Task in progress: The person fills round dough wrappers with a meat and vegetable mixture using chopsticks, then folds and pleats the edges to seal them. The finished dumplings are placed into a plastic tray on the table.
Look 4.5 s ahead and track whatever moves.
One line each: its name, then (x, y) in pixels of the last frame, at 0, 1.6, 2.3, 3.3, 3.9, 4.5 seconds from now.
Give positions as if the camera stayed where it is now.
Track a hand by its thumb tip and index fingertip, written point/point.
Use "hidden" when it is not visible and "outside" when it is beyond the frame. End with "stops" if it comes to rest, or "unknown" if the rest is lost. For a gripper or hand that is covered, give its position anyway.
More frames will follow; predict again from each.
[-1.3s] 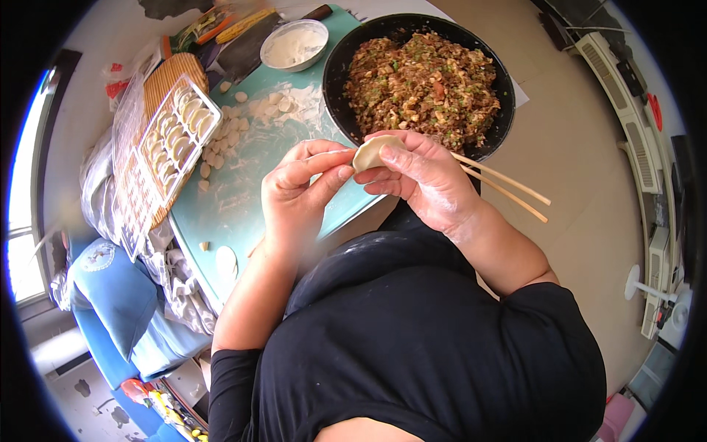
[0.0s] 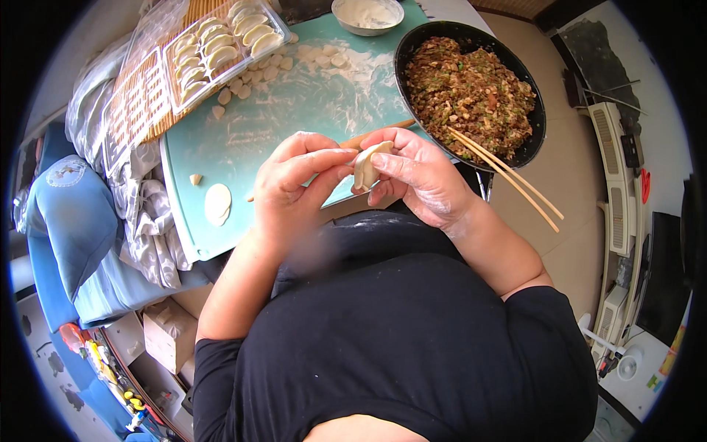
pleated dumpling: (370, 165) (362, 183) (356, 191) (360, 179) (360, 168) (363, 165)
left hand: (349, 175)/(352, 152) (340, 182)/(342, 171) (340, 182)/(343, 168) (339, 178)/(336, 163) (339, 187)/(326, 192) (343, 192)/(329, 185)
right hand: (378, 153)/(363, 148) (360, 172)/(349, 164) (359, 187)/(343, 176) (360, 176)/(358, 152) (371, 164)/(371, 141) (378, 160)/(375, 137)

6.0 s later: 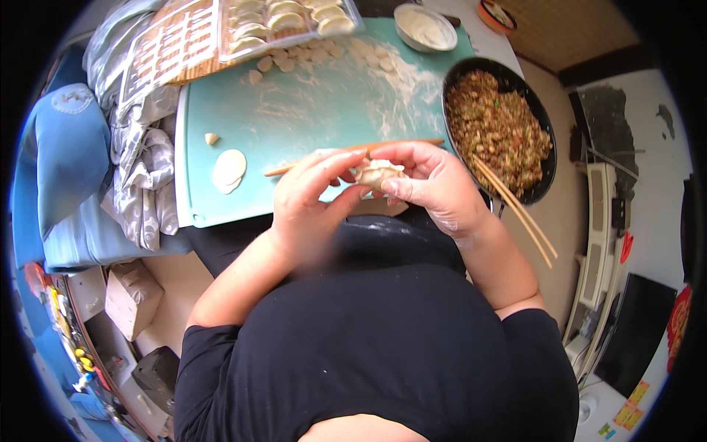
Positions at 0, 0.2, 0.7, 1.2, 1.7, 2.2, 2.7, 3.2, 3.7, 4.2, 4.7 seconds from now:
pleated dumpling: (378, 176) (364, 97) (320, 21) (322, 24) (350, 31) (350, 36) (363, 51) (370, 83) (380, 128) (378, 164) (441, 187)
clear plastic tray of dumplings: (287, 20) (287, 20) (287, 20) (287, 20) (294, 12) (292, 15) (297, 27) (301, 50) (302, 94) (300, 129) (362, 121)
left hand: (357, 187)/(360, 151) (312, 184)/(309, 153) (257, 203)/(256, 189) (263, 197)/(264, 184) (260, 191)/(270, 205) (247, 156)/(257, 150) (235, 75)/(260, 67) (246, 82)/(265, 75) (232, 98)/(257, 98) (219, 110)/(254, 100) (227, 99)/(295, 92)
right hand: (387, 178)/(373, 154) (365, 109)/(359, 86) (302, 32)/(299, 21) (309, 27)/(305, 20) (359, 12)/(346, 26) (354, 19)/(337, 22) (375, 37)/(357, 27) (384, 67)/(369, 42) (394, 112)/(374, 77) (393, 141)/(364, 108) (473, 159)/(422, 102)

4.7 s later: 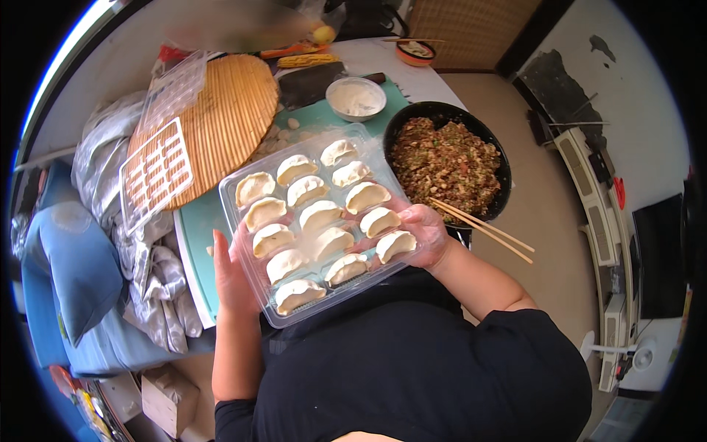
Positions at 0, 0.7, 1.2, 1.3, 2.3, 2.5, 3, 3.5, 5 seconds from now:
pleated dumpling: (395, 245) (540, 110) (475, 109) (470, 112) hidden hidden hidden hidden hidden
clear plastic tray of dumplings: (318, 219) (517, 68) (456, 89) (450, 94) stops
empty clear plastic tray: (156, 173) (156, 173) (156, 173) (156, 173) (165, 165) (215, 137) (225, 141) stops
round dough wrapper: (236, 272) (236, 272) (236, 272) (236, 272) (236, 272) (236, 272) (236, 272) (245, 263) (371, 226)
pair of wooden chopsticks: (484, 229) (484, 229) (484, 229) (484, 229) (484, 229) (484, 229) (484, 229) (484, 229) (497, 191)
left hand: (217, 227)/(265, 206) (312, 227)/(326, 223) (316, 238)/(322, 234) (315, 238)/(321, 233) (182, 193)/(184, 186) (233, 172)/(239, 158) (221, 255)/(213, 253) (239, 256)/(230, 254) (355, 222)/(362, 218)
right hand: (411, 214)/(361, 182) (552, 99)/(530, 84) (483, 97)/(468, 93) (476, 100)/(462, 97) (516, 116)/(510, 109) (544, 141)/(537, 131) (521, 231)/(522, 222) (488, 239)/(497, 212) (498, 183)/(487, 185)

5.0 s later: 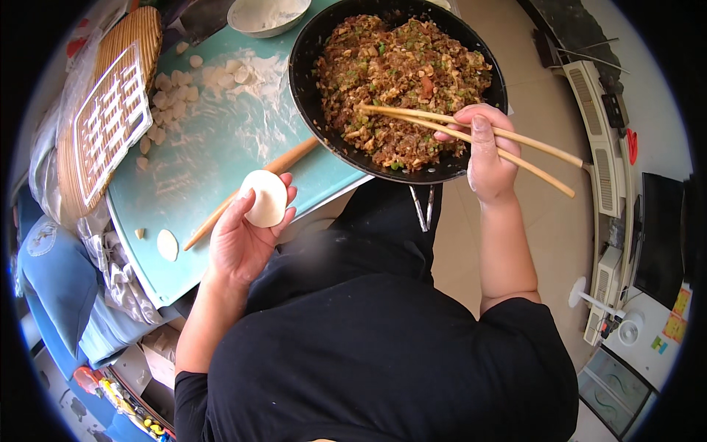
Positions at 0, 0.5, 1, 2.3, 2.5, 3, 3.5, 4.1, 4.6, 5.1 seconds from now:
round dough wrapper: (263, 198) (266, 201) (275, 203) (338, 118) (323, 127) (301, 176) (309, 161) (279, 189) (290, 190) (306, 182)
pair of wooden chopsticks: (475, 138) (472, 145) (456, 141) (463, 233) (535, 196) (466, 160) (443, 207) (423, 188) (474, 155) (455, 148)
portion of meat and vegetable filling: hidden hidden hidden (334, 117) (321, 122) (295, 173) (311, 156) (282, 184) (294, 181) (303, 179)
left hand: (247, 190)/(268, 173) (254, 189)/(276, 176) (264, 185)/(288, 173) (341, 119)/(348, 103) (321, 124)/(330, 106) (264, 156)/(304, 145) (287, 144)/(313, 134) (261, 167)/(291, 152) (268, 169)/(303, 158) (279, 164)/(307, 153)
right hand: (482, 119)/(462, 118) (472, 121)/(454, 122) (461, 118)/(440, 121) (417, 214)/(436, 191) (542, 171)/(517, 155) (468, 137)/(450, 136) (447, 186)/(436, 184) (506, 156)/(467, 161) (498, 132)/(476, 131) (443, 124)/(433, 123)

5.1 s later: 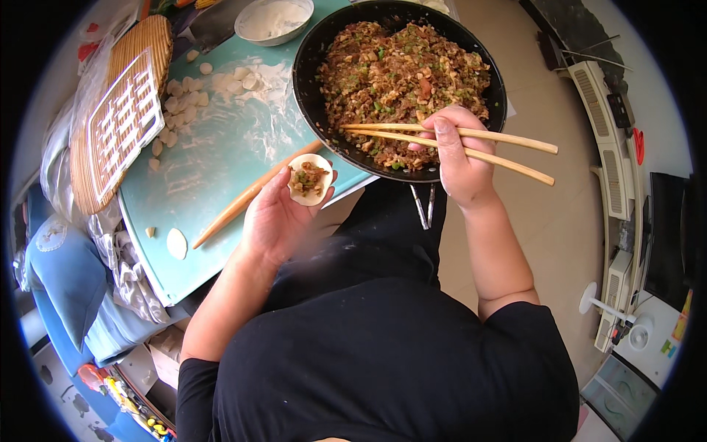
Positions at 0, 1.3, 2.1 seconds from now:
round dough wrapper: (308, 179) (331, 181) (266, 204)
pair of wooden chopsticks: (451, 143) (468, 165) (390, 215)
portion of meat and vegetable filling: (307, 179) (330, 180) (253, 216)
left hand: (284, 164)/(311, 155) (308, 166)/(337, 159) (248, 202)/(275, 176)
right hand: (440, 121)/(430, 121) (508, 140)/(485, 148) (499, 214)/(446, 198)

